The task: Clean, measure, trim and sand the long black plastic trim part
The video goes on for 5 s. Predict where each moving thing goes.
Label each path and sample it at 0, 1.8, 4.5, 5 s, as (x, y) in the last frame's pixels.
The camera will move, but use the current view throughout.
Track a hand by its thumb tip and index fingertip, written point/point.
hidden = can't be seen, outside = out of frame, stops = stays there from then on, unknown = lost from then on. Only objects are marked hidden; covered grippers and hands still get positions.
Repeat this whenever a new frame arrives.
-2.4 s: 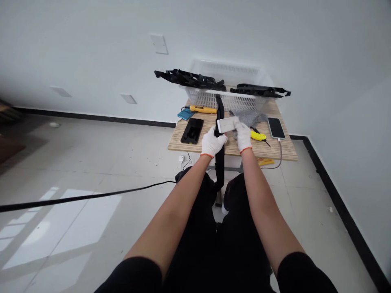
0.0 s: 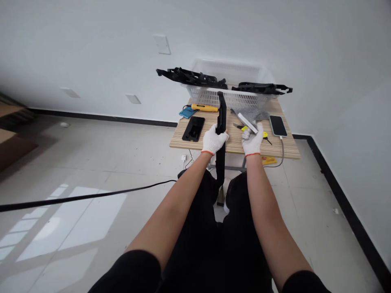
long black plastic trim part: (221, 143) (230, 150) (230, 159) (230, 159)
white and grey sanding block: (247, 123) hidden (233, 129) (233, 129)
left hand: (226, 132)/(223, 130) (224, 140)/(226, 136) (193, 138)/(189, 124) (132, 123)/(145, 107)

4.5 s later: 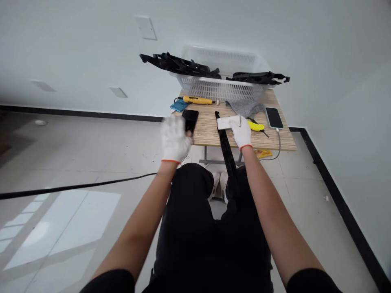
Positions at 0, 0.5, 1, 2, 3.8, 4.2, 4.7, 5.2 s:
left hand: (187, 134)/(182, 118) (116, 117)/(131, 99) (128, 111)/(156, 97) (220, 134)/(220, 134) stops

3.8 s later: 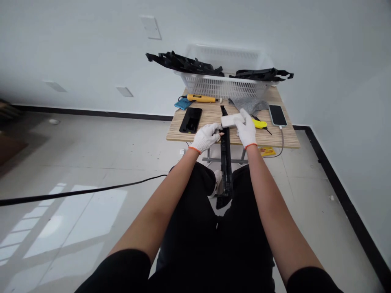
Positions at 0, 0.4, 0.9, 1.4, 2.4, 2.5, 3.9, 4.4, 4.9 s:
white and grey sanding block: (232, 120) (233, 121) (232, 119) (229, 119) (232, 117) (236, 116) (230, 115) (231, 114) (232, 108)
right hand: (236, 118)/(241, 108) (237, 117)/(239, 111) (237, 117)/(238, 111) (234, 118)/(237, 109) (236, 118)/(243, 106) (237, 118)/(245, 107) (239, 110)/(242, 103) (237, 110)/(237, 106) (230, 116)/(236, 105)

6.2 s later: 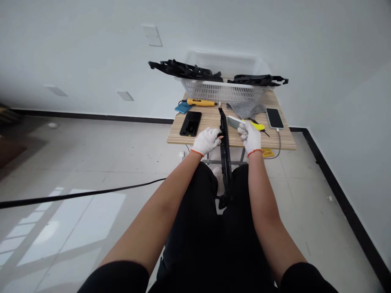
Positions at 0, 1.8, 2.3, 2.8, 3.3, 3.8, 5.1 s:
long black plastic trim part: (225, 155) (223, 154) (223, 152) (228, 151) (227, 151) (228, 153) (226, 145)
white and grey sanding block: (237, 124) hidden (234, 130) (231, 134) (229, 138) (228, 137) (226, 143)
left hand: (220, 137)/(219, 133) (219, 132)/(219, 132) (220, 129)/(220, 129) (219, 128)/(218, 128) (221, 128)/(218, 130) (223, 129)/(219, 131) (222, 133)/(220, 129)

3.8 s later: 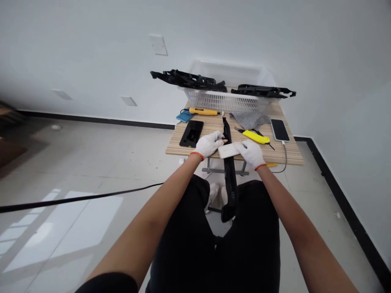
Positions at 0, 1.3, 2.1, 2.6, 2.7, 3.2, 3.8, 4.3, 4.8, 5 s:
long black plastic trim part: (230, 166) (228, 158) (227, 152) stops
white and grey sanding block: (231, 150) (228, 157) (236, 153) (240, 149) (233, 154) (235, 151) (238, 147) (236, 148) (234, 151) (233, 151)
left hand: (225, 140)/(221, 142) (224, 145)/(223, 141) (222, 147)/(225, 142) (223, 146)/(226, 140) stops
right hand: (236, 142)/(242, 150) (239, 150)/(244, 154) (244, 150)/(246, 151) (245, 150)/(244, 147) (241, 152)/(241, 149) (242, 151)/(241, 146) (241, 147)/(241, 144) stops

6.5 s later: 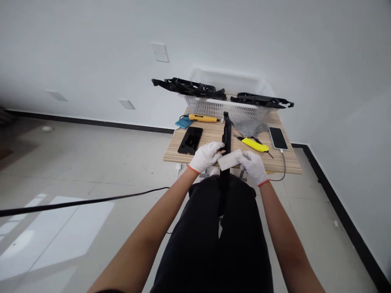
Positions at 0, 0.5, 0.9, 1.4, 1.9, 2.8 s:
right hand: (239, 155)/(240, 157) (245, 159)/(243, 157) (239, 159)/(238, 154) (239, 156)/(235, 153) (235, 157)/(232, 153) (236, 160)/(232, 157)

